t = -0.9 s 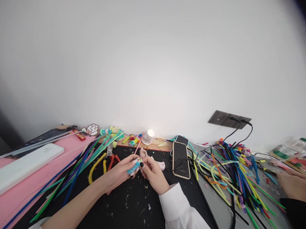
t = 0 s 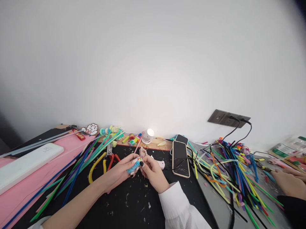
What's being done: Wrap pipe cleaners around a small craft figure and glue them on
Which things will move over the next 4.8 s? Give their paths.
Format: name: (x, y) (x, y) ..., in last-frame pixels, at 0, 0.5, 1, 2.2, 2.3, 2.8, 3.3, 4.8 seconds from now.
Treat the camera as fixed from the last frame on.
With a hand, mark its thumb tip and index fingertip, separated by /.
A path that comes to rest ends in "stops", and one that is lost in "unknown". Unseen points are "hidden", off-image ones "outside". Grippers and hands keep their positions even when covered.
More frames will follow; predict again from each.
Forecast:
right hand: (141, 162)/(143, 167) (141, 162)/(143, 166) (142, 162)/(145, 164) (143, 162)/(149, 164) (144, 162)/(149, 164) (143, 162)/(149, 164) (142, 162)/(149, 165) (142, 162)/(143, 165)

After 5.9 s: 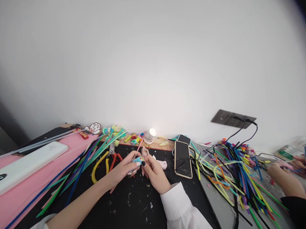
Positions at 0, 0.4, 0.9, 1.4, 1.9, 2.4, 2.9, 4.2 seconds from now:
blue pipe-cleaner craft figure: (137, 162) (135, 162) (134, 164) (134, 163) (130, 148) (126, 148) (112, 142) (113, 143)
yellow and red handled scissors: (108, 159) (108, 159) (108, 159) (108, 159) (108, 159) (108, 159) (108, 159) (143, 154)
left hand: (141, 160)/(141, 160) (139, 164)/(140, 160) (137, 166)/(140, 161) (138, 163)/(141, 158) (131, 150)/(134, 143) (130, 148)/(128, 139) (118, 141)/(115, 134) (119, 141)/(117, 138)
right hand: (143, 162)/(144, 167) (142, 164)/(144, 171) (141, 167)/(143, 172) (141, 164)/(142, 169) (158, 156)/(160, 164) (157, 155)/(159, 164) (142, 169)/(135, 165) (144, 168)/(145, 166)

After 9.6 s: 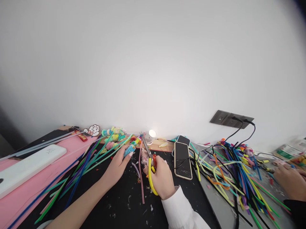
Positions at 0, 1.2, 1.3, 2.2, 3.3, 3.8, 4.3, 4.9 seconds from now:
yellow and red handled scissors: (151, 160) (148, 163) (150, 161) (146, 165) (151, 161) (146, 164) stops
left hand: (131, 152)/(134, 146) (132, 154)/(135, 147) (131, 154)/(135, 148) (129, 153)/(133, 154) (131, 153)/(134, 151) (130, 150)/(135, 149) (130, 152)/(136, 147) (133, 152)/(136, 150)
right hand: (147, 166)/(152, 167) (146, 168)/(152, 173) (148, 165)/(153, 170) (144, 170)/(150, 172) (148, 166)/(152, 168) (146, 170)/(149, 170) (146, 170)/(151, 174) (146, 168)/(150, 167)

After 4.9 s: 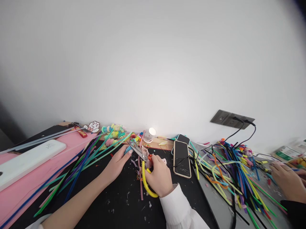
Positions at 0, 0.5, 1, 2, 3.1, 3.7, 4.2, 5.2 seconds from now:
yellow and red handled scissors: (146, 162) (147, 161) (151, 158) (151, 158) (146, 162) stops
left hand: (132, 149)/(136, 148) (132, 151)/(136, 149) (132, 151)/(133, 149) (132, 151)/(132, 147) (131, 151)/(134, 148) (130, 150)/(133, 148) (130, 151)/(131, 150) (131, 152)/(130, 151)
right hand: (145, 166)/(149, 165) (148, 165)/(151, 169) (149, 162)/(153, 161) (148, 163)/(153, 166) (145, 168)/(150, 171) (146, 166)/(150, 166) (146, 168)/(150, 172) (145, 169)/(150, 171)

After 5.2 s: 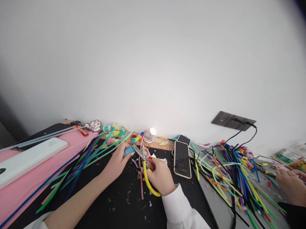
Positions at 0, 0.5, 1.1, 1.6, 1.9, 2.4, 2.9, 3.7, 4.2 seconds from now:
right hand: (145, 168)/(151, 171) (147, 164)/(152, 169) (145, 167)/(150, 166) (147, 166)/(151, 165) (146, 166)/(151, 163) (144, 167)/(150, 164) (144, 167)/(150, 165) (148, 163)/(152, 162) (146, 167)/(150, 168)

